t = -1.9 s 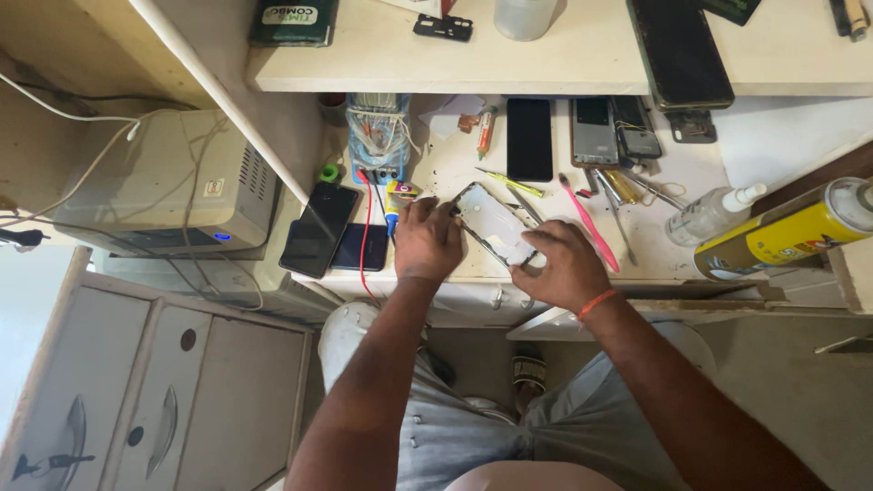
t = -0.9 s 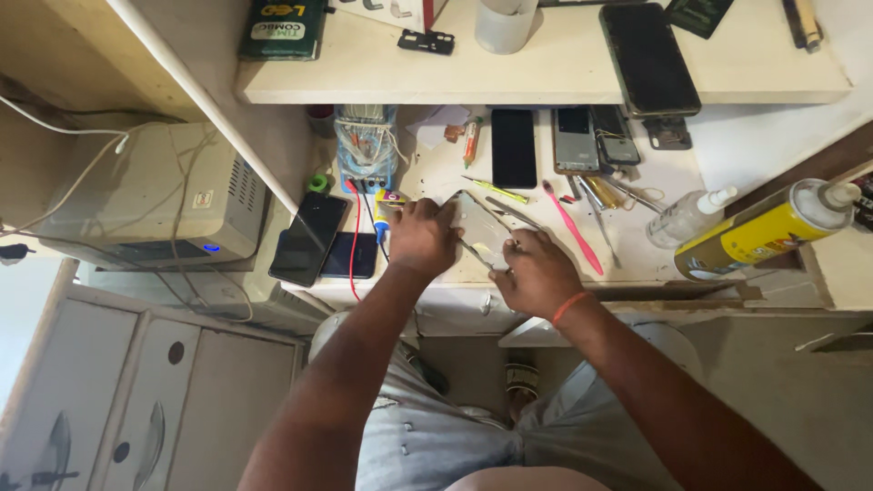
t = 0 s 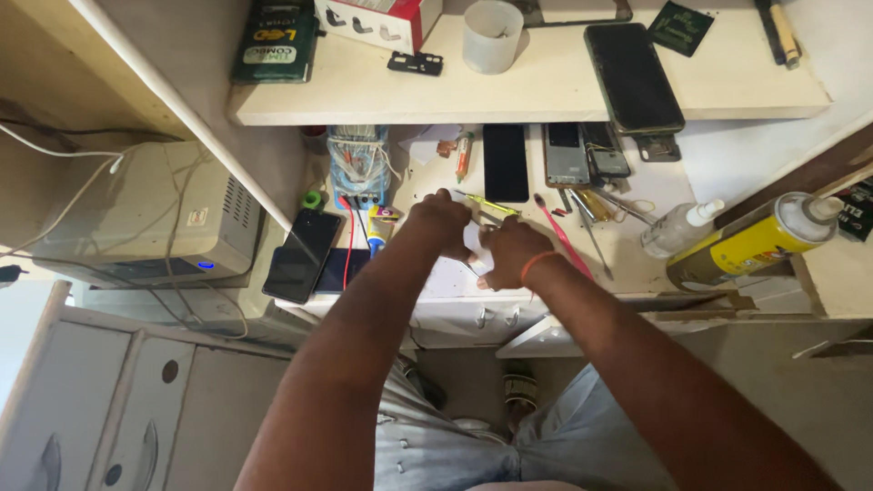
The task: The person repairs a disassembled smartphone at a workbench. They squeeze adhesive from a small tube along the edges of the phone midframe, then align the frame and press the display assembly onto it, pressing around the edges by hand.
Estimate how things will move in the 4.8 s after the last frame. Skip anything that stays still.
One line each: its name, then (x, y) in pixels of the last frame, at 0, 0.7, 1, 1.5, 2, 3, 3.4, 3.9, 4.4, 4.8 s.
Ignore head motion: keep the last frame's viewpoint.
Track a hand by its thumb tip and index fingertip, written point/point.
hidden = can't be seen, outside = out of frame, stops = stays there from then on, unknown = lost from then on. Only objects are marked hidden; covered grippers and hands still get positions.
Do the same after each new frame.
phone midframe with silvery-white inner plate: (476, 243) (489, 267) (475, 240) (471, 241) (474, 239) (484, 268) (475, 268) (471, 267) (487, 283) (483, 296)
thin metal scraping tool: hidden hidden hidden hidden hidden hidden hidden hidden (499, 218) (500, 238)
left hand: (467, 264)/(459, 225) (482, 270)/(468, 224) (470, 271)/(447, 219) (453, 265)/(446, 250) (472, 261)/(451, 245) (466, 232)/(476, 238) (459, 230)/(470, 233) (458, 227)/(469, 233) (481, 244)/(486, 255) (491, 259)/(481, 230)
right hand: (485, 288)/(481, 234) (496, 299)/(503, 267) (490, 281)/(502, 271) (484, 279)/(500, 268) (482, 273)/(500, 241) (491, 220)/(497, 237) (582, 205)/(585, 200) (596, 217)/(602, 214) (518, 224)/(518, 216) (515, 247)/(506, 239)

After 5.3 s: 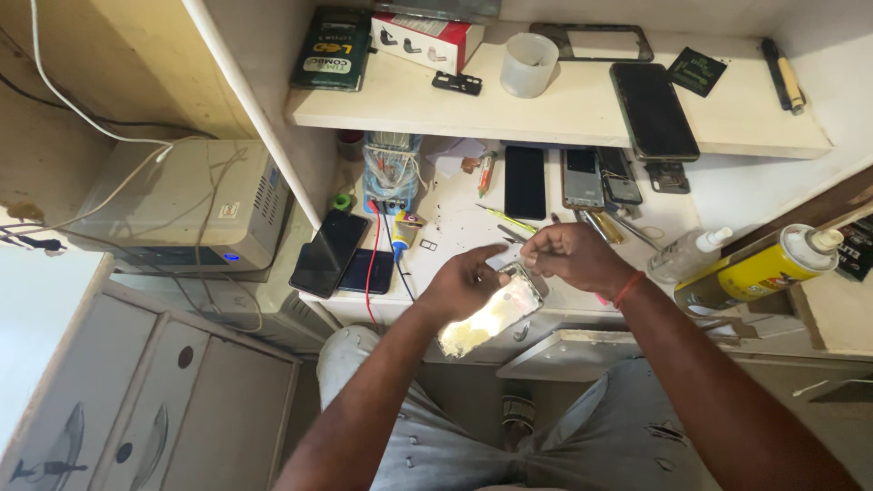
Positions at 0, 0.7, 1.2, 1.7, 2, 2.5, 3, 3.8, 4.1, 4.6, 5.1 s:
phone midframe with silvery-white inner plate: (492, 312) (504, 316) (486, 289) (478, 279) (492, 285) (489, 284) (473, 277) (498, 290) (498, 307) (495, 306) (498, 313)
thin metal scraping tool: (520, 256) (523, 263) hidden hidden hidden (544, 326) (510, 336) hidden hidden hidden hidden
left hand: (507, 280)/(505, 254) (522, 288)/(523, 244) (477, 242)/(473, 236) (456, 248)/(458, 241) (463, 258)/(480, 244) (469, 246)/(483, 246) (454, 241)/(456, 237) (487, 262)/(492, 272) (489, 269)/(491, 272) (479, 277)/(481, 275) (490, 289)/(490, 283)
right hand: (530, 266)/(526, 260) (532, 262)/(532, 259) (517, 293)/(520, 292) (501, 369)/(502, 336) (512, 344)/(514, 328) (533, 334)/(542, 323) (517, 339)/(519, 328) (519, 333)/(520, 342) (534, 329)/(504, 305) (527, 327)/(513, 274) (532, 308)/(511, 271)

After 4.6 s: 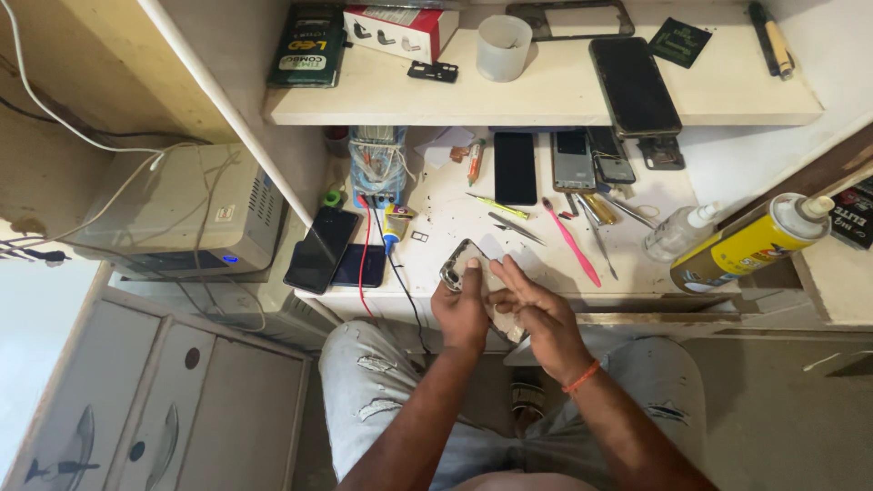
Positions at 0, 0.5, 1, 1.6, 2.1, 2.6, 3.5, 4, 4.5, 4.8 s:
phone midframe with silvery-white inner plate: (490, 293) (492, 300) (486, 318) (471, 294) (466, 287) (478, 295) (491, 319) (494, 342) (509, 335) (506, 346)
thin metal scraping tool: hidden hidden hidden (519, 349) (488, 368) (521, 326) (517, 319) (516, 316) (522, 316) hidden
left hand: (472, 265)/(474, 263) (482, 276)/(483, 271) (485, 294)/(486, 293) (449, 254)/(456, 246) (452, 256)/(451, 255) (471, 266)/(467, 261) (492, 320)/(487, 304) (505, 340)/(499, 331) (508, 334)/(497, 298) (516, 316)/(520, 296)
right hand: (521, 312)/(505, 259) (525, 293)/(503, 257) (540, 297)/(518, 263) (546, 375)/(556, 375) (503, 407)/(512, 417) (566, 322)/(545, 322) (504, 313)/(502, 284) (504, 335)/(521, 320) (511, 325)/(514, 316) (514, 300)/(535, 300)

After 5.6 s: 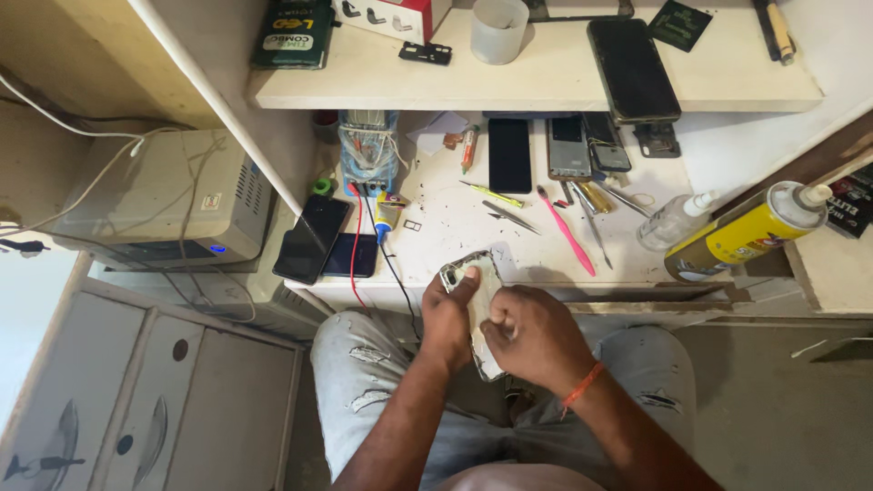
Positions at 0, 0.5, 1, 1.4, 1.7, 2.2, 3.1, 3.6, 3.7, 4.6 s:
phone midframe with silvery-white inner plate: (480, 314) (479, 314) (479, 312) (473, 311) (479, 286) (482, 266) (475, 255) (478, 262) (481, 257) (482, 243)
thin metal scraping tool: hidden hidden hidden hidden hidden (483, 311) (479, 296) (484, 295) (483, 291) (493, 272)
left hand: (473, 270)/(479, 262) (475, 270)/(478, 262) (469, 266)/(475, 262) (464, 267)/(468, 263) (469, 243)/(473, 242) (464, 224)/(465, 223) (454, 215)/(452, 214) (455, 218)/(455, 216) (459, 216)/(459, 216) (444, 201)/(443, 205)
right hand: (484, 324)/(502, 320) (477, 331)/(503, 329) (482, 338)/(486, 341) (475, 346)/(499, 341) (475, 351)/(505, 337) (487, 325)/(499, 323) (485, 308)/(498, 314) (480, 299)/(500, 298) (479, 302)/(495, 285) (496, 283)/(503, 283)

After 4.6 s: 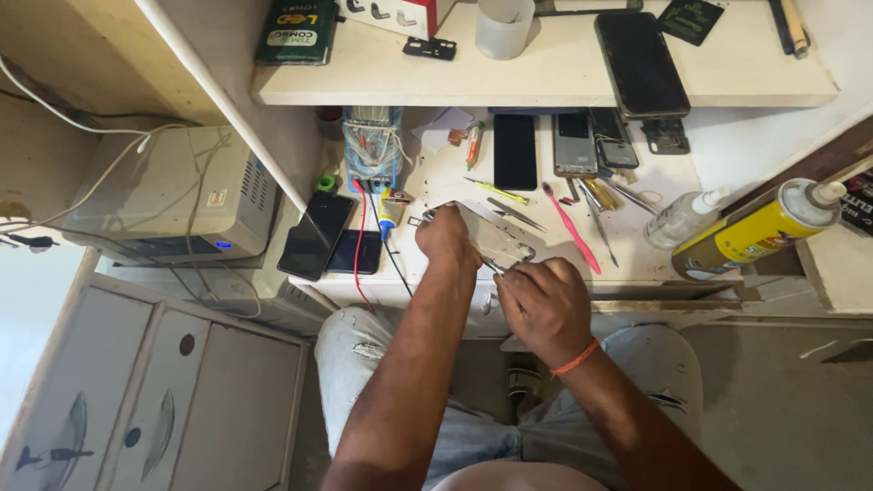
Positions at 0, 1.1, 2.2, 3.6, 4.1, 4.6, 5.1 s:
phone midframe with silvery-white inner plate: (486, 240) (487, 228) (505, 244) (507, 257) (512, 253) (505, 252) (505, 254)
thin metal scraping tool: (496, 270) hidden (519, 216) stops
left hand: (448, 198)/(447, 202) (455, 203)/(458, 197) (448, 217)/(472, 216) (471, 236)/(473, 236) (475, 249)/(473, 232) (463, 239)/(467, 231) (475, 242)/(470, 231)
right hand: (499, 281)/(506, 281) (509, 310)/(513, 265) (548, 257)/(542, 252) (551, 240)/(545, 238) (555, 234)/(553, 244) (544, 248)/(541, 234) (527, 263)/(537, 234)

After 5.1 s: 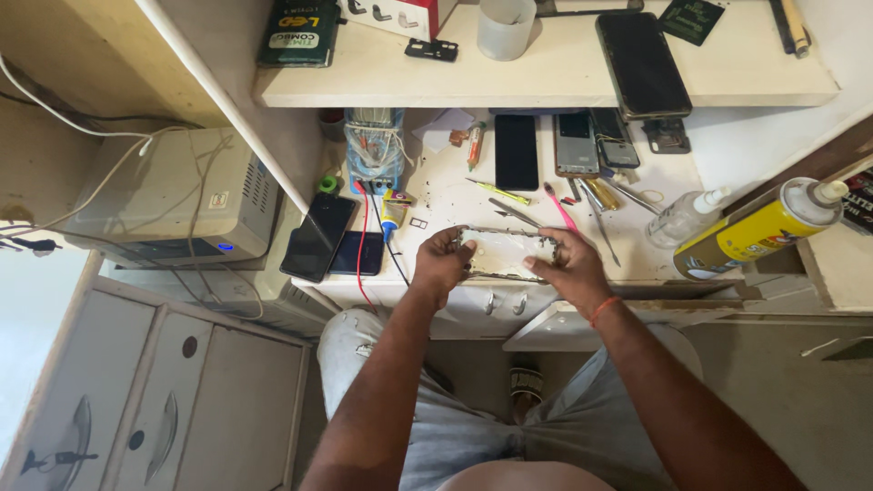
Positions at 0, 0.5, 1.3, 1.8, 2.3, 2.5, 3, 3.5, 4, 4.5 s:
phone midframe with silvery-white inner plate: (506, 254) (508, 254) (505, 256) (504, 256) (505, 253) (505, 253) (502, 257) (510, 248) (511, 231) (511, 227)
left hand: (476, 242)/(470, 231) (499, 271)/(465, 229) (475, 244)/(468, 229) (459, 255)/(470, 238) (465, 236)/(466, 244) (461, 229)/(465, 238) (456, 233)/(457, 239) (473, 238)/(469, 237) (479, 253)/(469, 235) (486, 261)/(466, 230)
right hand: (528, 263)/(537, 233) (519, 258)/(536, 236) (530, 250)/(536, 237) (535, 250)/(535, 237) (548, 245)/(544, 242) (546, 245)/(544, 248) (539, 230)/(543, 242) (538, 219)/(546, 231) (538, 233)/(541, 222) (535, 244)/(540, 219)

